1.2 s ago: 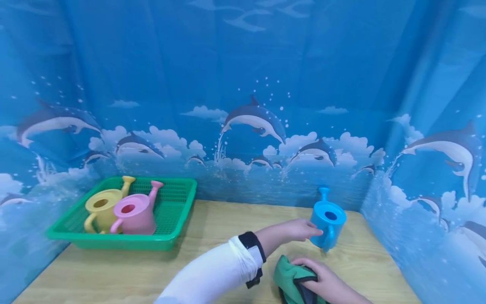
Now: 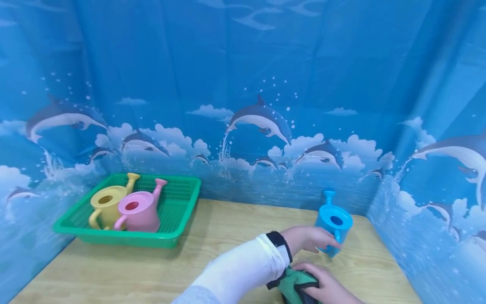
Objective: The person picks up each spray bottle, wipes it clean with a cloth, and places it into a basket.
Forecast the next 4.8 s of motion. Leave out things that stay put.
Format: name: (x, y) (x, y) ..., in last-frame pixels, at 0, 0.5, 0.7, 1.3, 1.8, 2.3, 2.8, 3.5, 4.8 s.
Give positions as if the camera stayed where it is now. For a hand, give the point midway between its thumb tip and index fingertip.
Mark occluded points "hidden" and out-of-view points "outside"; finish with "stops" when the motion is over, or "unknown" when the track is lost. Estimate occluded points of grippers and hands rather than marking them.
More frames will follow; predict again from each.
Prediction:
blue watering can: (333, 227) (334, 234) (333, 234) (322, 227) (316, 226) (309, 217) (297, 211) (276, 201) (273, 209)
green cloth with black trim: (298, 286) (297, 287) (297, 285) (294, 283) (295, 284) (295, 284) (301, 280) (302, 271) (292, 219)
left hand: (340, 247) (337, 249) (334, 246) (315, 223) (304, 219) (292, 211) (276, 205) (251, 199) (259, 211)
right hand: (295, 277) (295, 277) (295, 276) (293, 277) (294, 277) (293, 278) (297, 267) (304, 243) (286, 222)

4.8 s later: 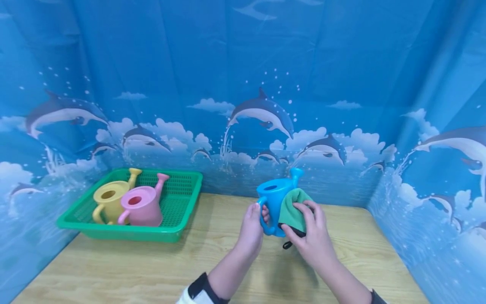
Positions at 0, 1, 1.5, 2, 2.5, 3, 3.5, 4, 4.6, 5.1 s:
blue watering can: (276, 203) (276, 202) (277, 202) (273, 200) (275, 214) (272, 209) (275, 213) (270, 213) stops
green cloth with black trim: (295, 213) (300, 208) (294, 224) (291, 227) (304, 232) (299, 247) (307, 229) (305, 237) stops
left hand: (261, 206) (264, 206) (261, 205) (251, 205) (250, 212) (243, 210) (245, 212) (240, 214) stops
right hand: (288, 216) (286, 213) (291, 219) (293, 221) (302, 211) (298, 224) (308, 211) (308, 215) (301, 220) (305, 216)

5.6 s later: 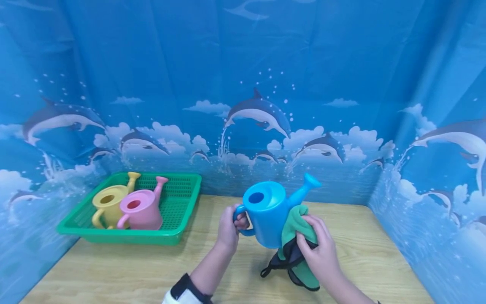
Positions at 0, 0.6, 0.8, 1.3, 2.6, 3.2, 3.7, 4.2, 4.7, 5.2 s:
blue watering can: (268, 214) (263, 215) (260, 218) (262, 230) (276, 259) (276, 260) (276, 264) (278, 270) stops
green cloth with black trim: (297, 247) (293, 254) (293, 257) (298, 262) (315, 253) (307, 249) (308, 250) (303, 255) (304, 253) (296, 254)
left hand: (238, 214) (231, 212) (227, 212) (229, 223) (244, 250) (247, 251) (249, 257) (251, 259) stops
right hand: (298, 224) (298, 224) (298, 226) (304, 235) (309, 244) (305, 245) (293, 234) (295, 248) (283, 234) (286, 248)

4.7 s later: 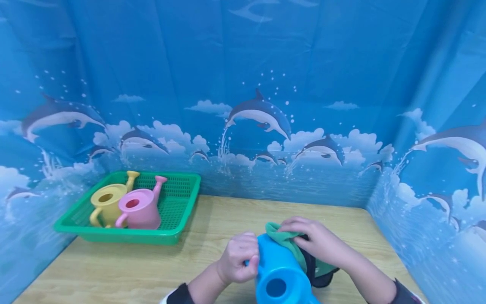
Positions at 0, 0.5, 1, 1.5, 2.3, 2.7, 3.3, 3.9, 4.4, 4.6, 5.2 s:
blue watering can: (279, 272) (278, 272) (276, 272) (260, 256) (265, 265) (261, 258) (248, 238) (227, 215) (209, 208) (202, 201) (178, 189)
left hand: (253, 261) (253, 261) (247, 255) (232, 235) (236, 240) (231, 235) (215, 224) (194, 212) (175, 205) (168, 200) (142, 201)
right hand: (283, 235) (286, 249) (277, 232) (293, 243) (284, 232) (289, 238) (304, 225) (305, 227) (308, 226) (310, 224) (314, 221)

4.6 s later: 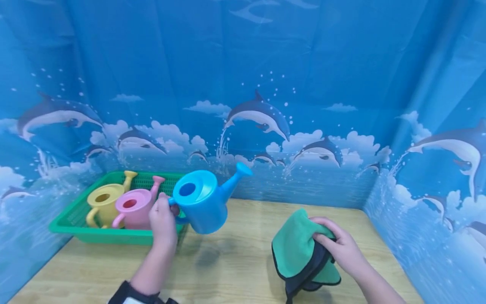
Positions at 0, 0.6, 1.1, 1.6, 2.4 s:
blue watering can: (200, 202) (176, 190) (169, 186) (162, 189) (165, 197)
left hand: (166, 200) (140, 201) (140, 199) (143, 199) (145, 200)

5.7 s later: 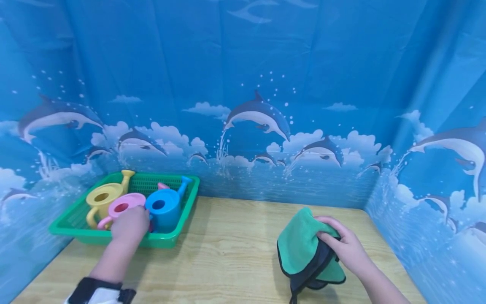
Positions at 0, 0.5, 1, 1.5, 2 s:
green cloth with black trim: (309, 251) (317, 240) (334, 223) (351, 217) hidden
left hand: (144, 217) (160, 191) (190, 190) (218, 207) unknown
right hand: (313, 222) (324, 215) (346, 200) (361, 194) unknown

